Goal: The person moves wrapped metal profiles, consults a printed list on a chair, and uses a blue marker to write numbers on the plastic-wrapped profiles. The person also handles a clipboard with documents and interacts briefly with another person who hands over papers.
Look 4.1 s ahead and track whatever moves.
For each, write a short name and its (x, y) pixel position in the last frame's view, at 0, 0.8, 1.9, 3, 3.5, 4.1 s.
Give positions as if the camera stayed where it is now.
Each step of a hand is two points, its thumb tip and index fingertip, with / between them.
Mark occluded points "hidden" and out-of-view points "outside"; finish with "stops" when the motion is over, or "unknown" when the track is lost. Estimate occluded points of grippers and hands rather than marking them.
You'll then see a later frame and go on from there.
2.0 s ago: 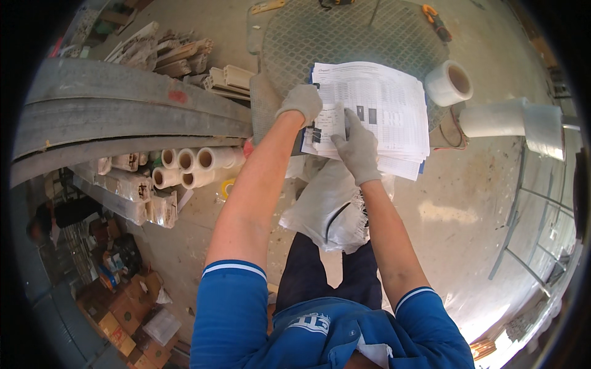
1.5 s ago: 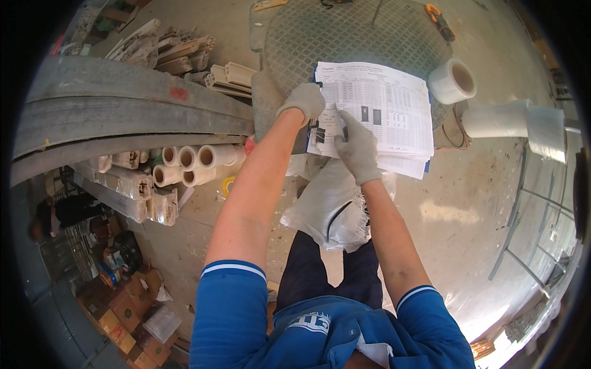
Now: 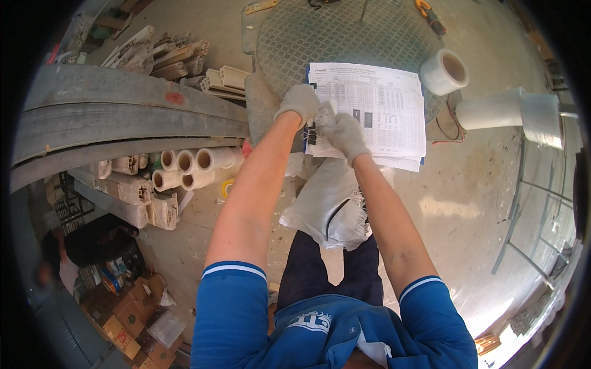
blue clipboard with printed documents: (366, 113) (358, 113) (351, 101) (443, 220) (439, 224) (446, 250)
left hand: (313, 99)/(309, 101) (307, 121)/(299, 121) (290, 113)/(290, 103) (365, 295)/(355, 250) (373, 318)/(356, 273) (378, 320)/(363, 282)
right hand: (321, 128)/(330, 126) (413, 150)/(416, 151) (429, 124)/(418, 122) (525, 195)/(537, 160) (483, 222)/(499, 186) (486, 264)/(518, 239)

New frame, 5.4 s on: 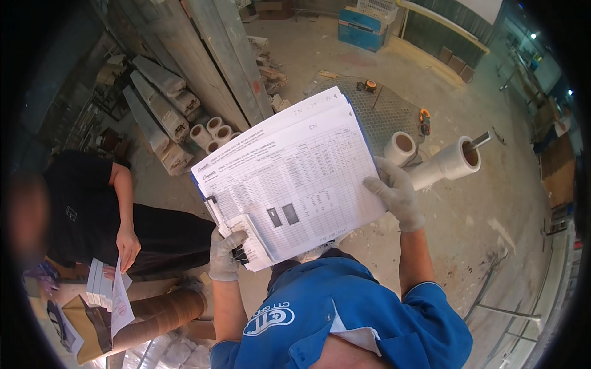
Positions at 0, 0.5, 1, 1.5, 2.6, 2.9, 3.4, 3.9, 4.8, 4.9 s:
blue clipboard with printed documents: (292, 181) (289, 182) (285, 183) (284, 188) (300, 217) (299, 234) (300, 233) (319, 221) (246, 249) (221, 267)
left hand: (243, 235)/(242, 214) (243, 240)/(239, 217) (242, 244)/(239, 223) (244, 248)/(239, 223) (258, 249)/(259, 234) (261, 259)/(265, 247) (242, 252)/(255, 247) (246, 274)/(251, 271) (258, 298)/(259, 296) (259, 315)/(260, 313)
right hand: (367, 180)/(365, 160) (369, 182)/(368, 161) (362, 159)/(373, 111) (352, 153)/(360, 116) (351, 215)/(349, 205) (343, 236)/(340, 225) (342, 234)/(336, 227) (356, 232)/(352, 227) (275, 226)/(274, 223) (247, 236)/(247, 234)

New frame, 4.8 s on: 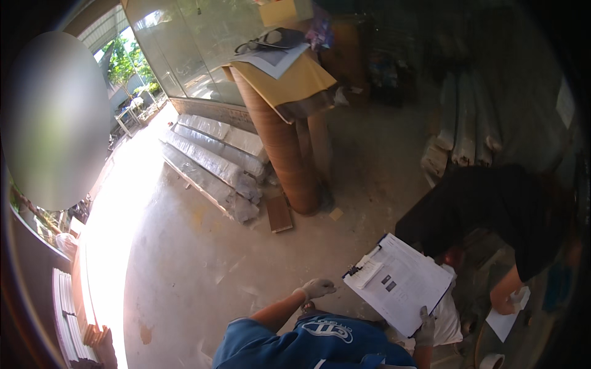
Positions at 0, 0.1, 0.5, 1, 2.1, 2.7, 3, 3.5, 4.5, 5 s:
blue clipboard with printed documents: (399, 282) (387, 262) (338, 162) (382, 84) (345, 59) (259, 48) (268, 40) (260, 45) stops
navy and gray cap with eyeglasses: (278, 40) (278, 40) (278, 40) (278, 40) (301, 28) (295, 2) (294, 7) (281, 29) stops
left hand: (335, 291)/(331, 288) (312, 292)/(309, 288) (251, 240)/(254, 238) (234, 70)/(231, 59) (277, 24)/(281, 21) outside outside (251, 29)/(255, 18) (216, 223)/(218, 227) (230, 277)/(233, 281)
right hand: (426, 309)/(422, 303) (426, 291)/(420, 285) (421, 199)/(406, 185) (458, 147)/(463, 132) (421, 115)/(432, 114) (320, 45)/(328, 42) (309, 28)/(306, 32) (302, 31)/(315, 29) (158, 89)/(163, 93) (250, 91)/(243, 102)

